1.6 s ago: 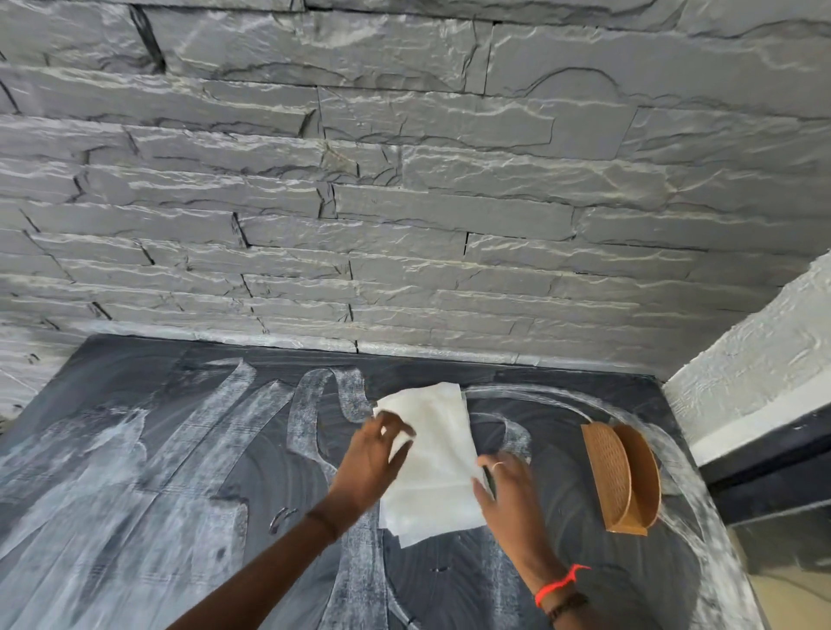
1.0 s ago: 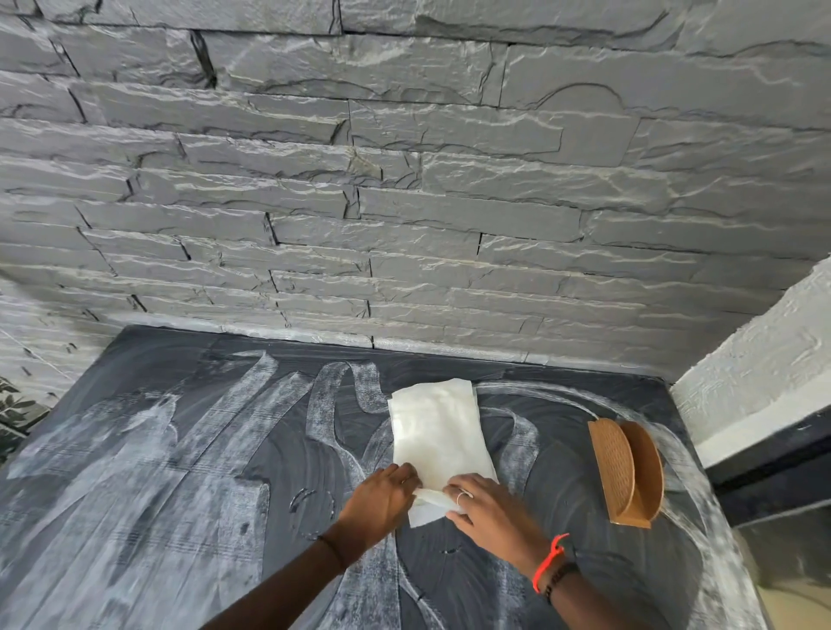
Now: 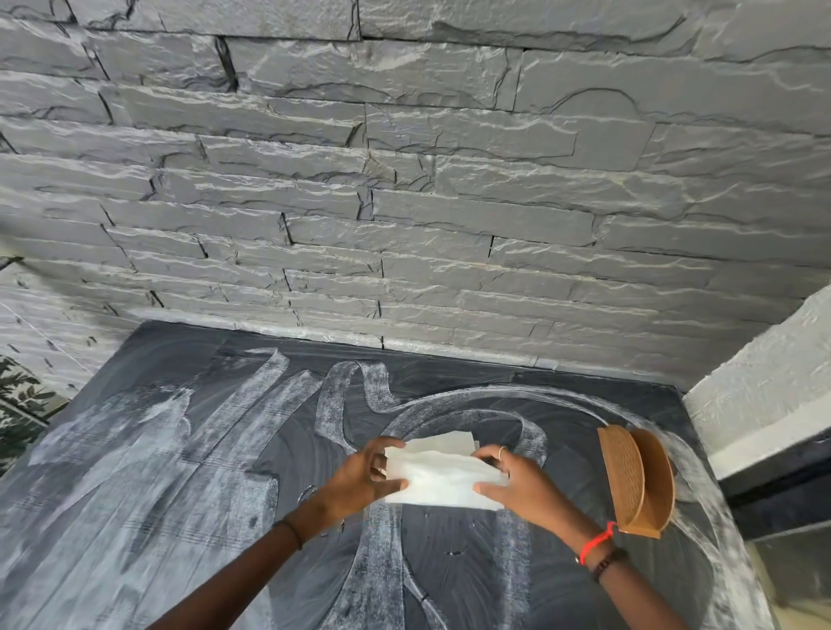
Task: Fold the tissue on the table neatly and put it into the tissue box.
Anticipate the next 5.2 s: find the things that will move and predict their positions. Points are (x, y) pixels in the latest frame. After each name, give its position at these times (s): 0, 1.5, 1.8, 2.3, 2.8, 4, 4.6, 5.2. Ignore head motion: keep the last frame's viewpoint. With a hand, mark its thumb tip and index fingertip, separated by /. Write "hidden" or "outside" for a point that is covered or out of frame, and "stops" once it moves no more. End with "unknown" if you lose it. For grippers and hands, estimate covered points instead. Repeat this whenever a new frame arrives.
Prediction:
white paper tissues: (444, 473) (429, 461) (428, 485) (484, 520) (643, 552) (658, 472) (652, 472) (601, 473)
brown wooden tissue holder: (638, 479) (638, 479) (638, 479) (638, 479) (638, 479) (649, 488) (645, 487) (595, 493)
left hand: (406, 486)/(404, 447) (424, 474)/(428, 489) (425, 479)/(434, 483) (473, 496)/(481, 483) (556, 511)/(552, 500) (617, 460)/(632, 474) (623, 482)/(625, 468) (576, 491)/(588, 469)
right hand: (477, 488)/(471, 458) (428, 484)/(424, 471) (425, 492)/(424, 490) (482, 514)/(478, 493) (648, 548)/(654, 534) (657, 453)/(659, 454) (664, 484)/(648, 480) (608, 483)/(603, 487)

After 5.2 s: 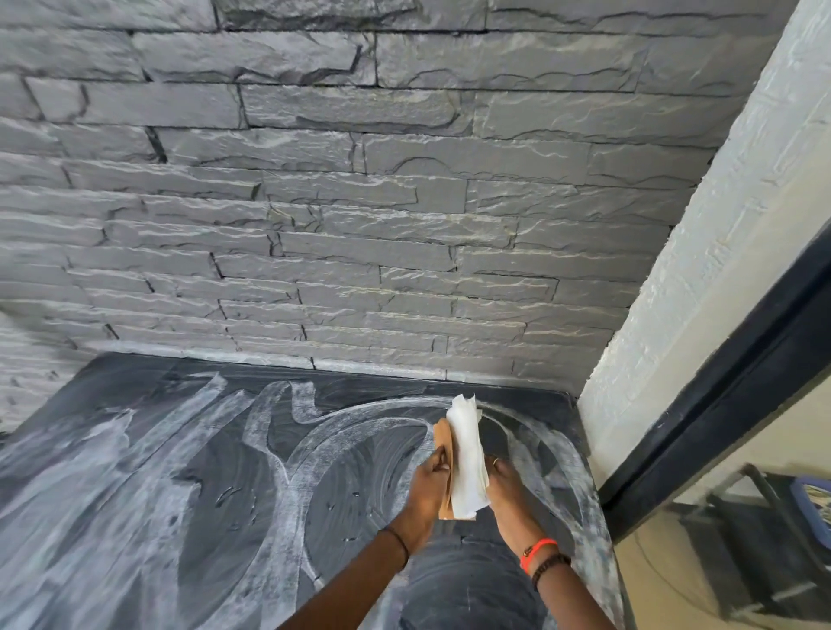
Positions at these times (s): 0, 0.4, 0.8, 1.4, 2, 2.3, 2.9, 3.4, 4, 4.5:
white paper tissues: (467, 457) (374, 478) (181, 582) outside outside outside outside outside outside outside
brown wooden tissue holder: (445, 468) (340, 505) outside outside outside outside outside outside outside outside
left hand: (443, 473)/(457, 455) (341, 512)/(363, 494) outside/(157, 611) outside outside outside outside outside outside outside
right hand: (476, 467)/(468, 470) (381, 487)/(370, 490) (190, 593)/(162, 613) outside outside outside outside outside outside outside

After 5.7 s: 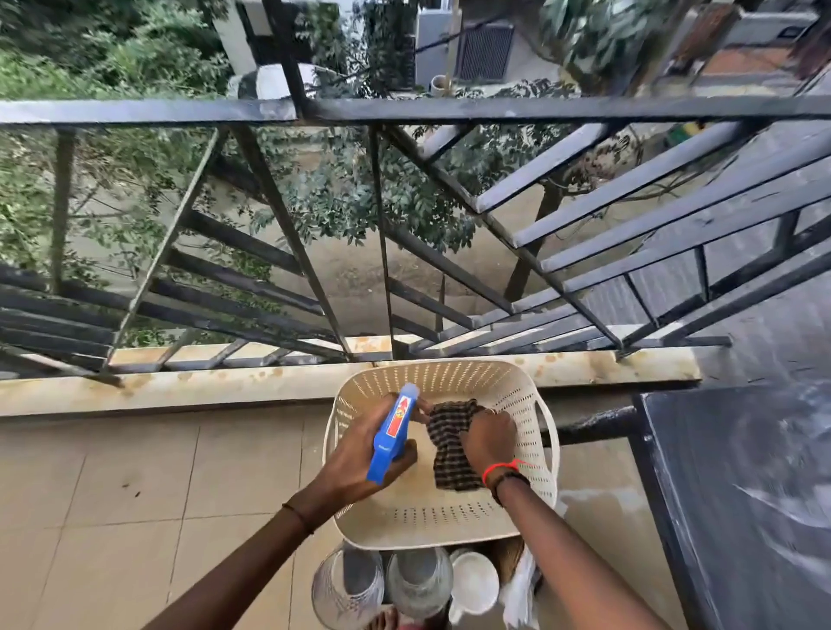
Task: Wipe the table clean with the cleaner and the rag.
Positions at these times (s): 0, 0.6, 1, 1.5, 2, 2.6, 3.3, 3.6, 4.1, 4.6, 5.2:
clear spray bottle with blue nozzle: (390, 448) (380, 428) (387, 442) outside outside outside outside outside outside outside outside
dark checkered rag: (458, 444) (461, 452) (482, 466) outside outside hidden hidden outside outside outside outside
left hand: (416, 441)/(423, 405) (405, 419)/(392, 386) (431, 417)/(425, 374) outside outside outside outside outside outside outside outside
right hand: (471, 427)/(480, 424) (449, 447)/(456, 441) (482, 456)/(473, 437) outside outside unknown

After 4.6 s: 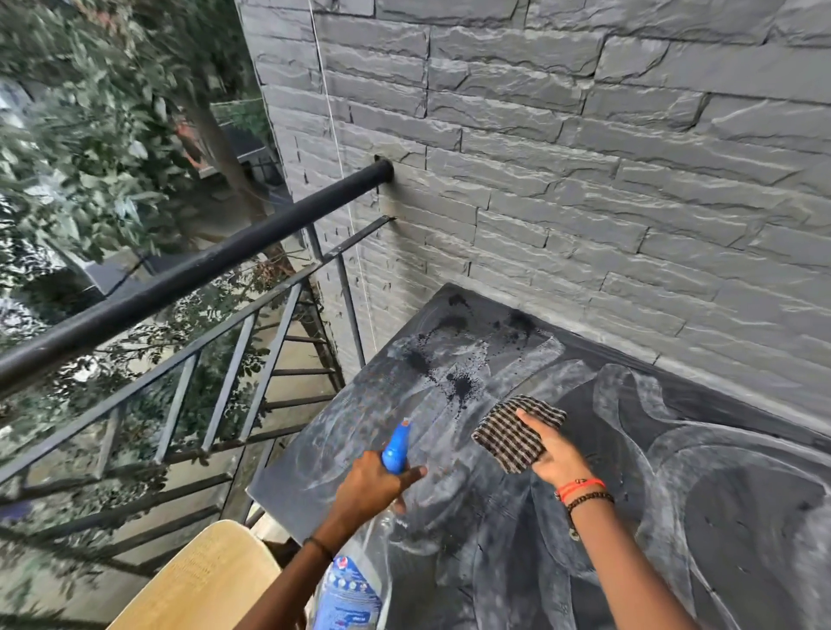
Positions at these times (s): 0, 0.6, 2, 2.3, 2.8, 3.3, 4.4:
clear spray bottle with blue nozzle: (358, 561) outside outside outside (176, 596) (190, 526) (205, 473)
dark checkered rag: (517, 433) (476, 458) (426, 549) (411, 550) (385, 525) (342, 520) (281, 465)
left hand: (425, 470)/(402, 484) (344, 514)/(326, 530) (287, 590)/(273, 598) (247, 535)/(229, 550) (199, 477)/(186, 487) (204, 430)/(194, 435) (207, 395)/(198, 396)
right hand: (514, 416)/(513, 424) (470, 443)/(470, 447) (429, 525)/(423, 525) (402, 536)/(403, 529) (348, 554)/(381, 518) (334, 573)/(339, 530) (280, 505)/(264, 474)

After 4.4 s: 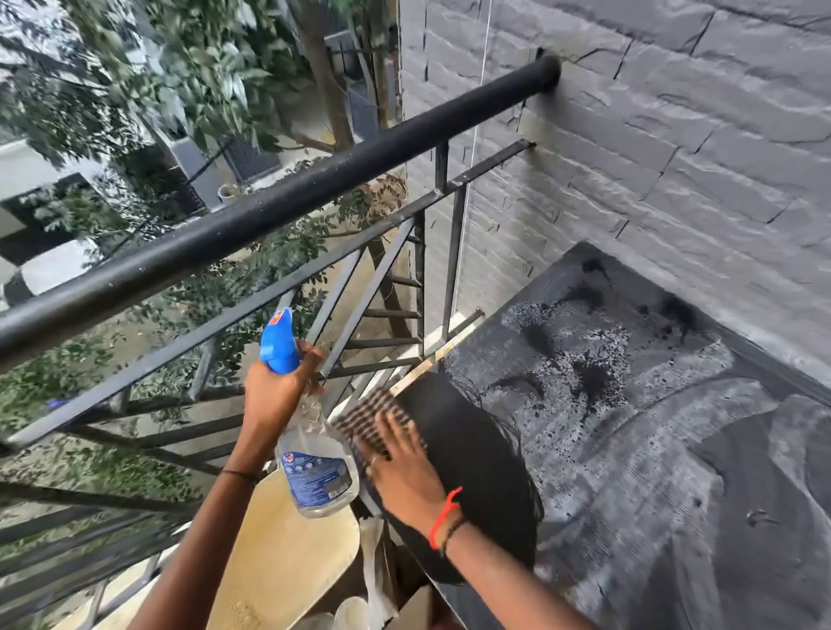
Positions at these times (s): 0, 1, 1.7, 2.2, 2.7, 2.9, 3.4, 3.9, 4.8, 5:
clear spray bottle with blue nozzle: (312, 446) (366, 414) (363, 425) (378, 422) (389, 407) (396, 385) (418, 374) (429, 352) (481, 318) (493, 307)
dark checkered rag: (378, 430) (524, 452) (533, 436) (486, 432) (500, 360) (482, 408) (537, 333) (566, 358) (580, 301) (540, 327)
left hand: (316, 350)/(309, 353) (372, 321)/(366, 321) (376, 331)/(372, 331) (405, 329)/(397, 329) (416, 318)/(410, 317) (418, 299)/(412, 298) (441, 290)/(434, 290) (445, 270)/(441, 269) (501, 244)/(498, 242) (515, 235)/(513, 234)
right hand: (374, 474)/(359, 436) (534, 504)/(521, 457) (549, 482)/(530, 435) (486, 493)/(476, 441) (501, 392)/(489, 352) (484, 455)/(470, 410) (538, 361)/(525, 325) (580, 389)/(564, 351) (582, 324)/(571, 292) (553, 353)/(535, 318)

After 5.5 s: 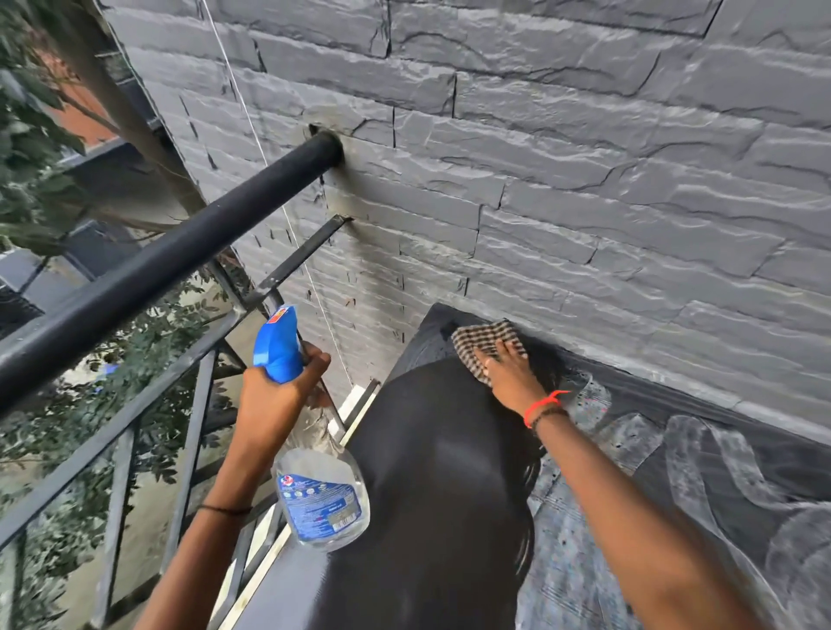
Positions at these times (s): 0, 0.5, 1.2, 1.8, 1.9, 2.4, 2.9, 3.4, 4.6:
clear spray bottle with blue nozzle: (316, 468) (331, 445) (315, 456) (283, 483) (283, 491) (261, 566) outside outside outside
dark checkered rag: (488, 351) (529, 366) (467, 338) (407, 398) (436, 389) (365, 470) (380, 558) outside outside
left hand: (324, 355)/(314, 360) (337, 340)/(327, 343) (321, 350)/(311, 351) (284, 369)/(275, 369) (283, 375)/(273, 376) (264, 433)/(254, 433) (203, 539)/(191, 528) outside outside
right hand: (495, 368)/(478, 339) (544, 386)/(524, 354) (485, 355)/(462, 326) (438, 416)/(400, 391) (466, 407)/(434, 380) (390, 500)/(351, 466) (403, 611)/(366, 568) outside outside

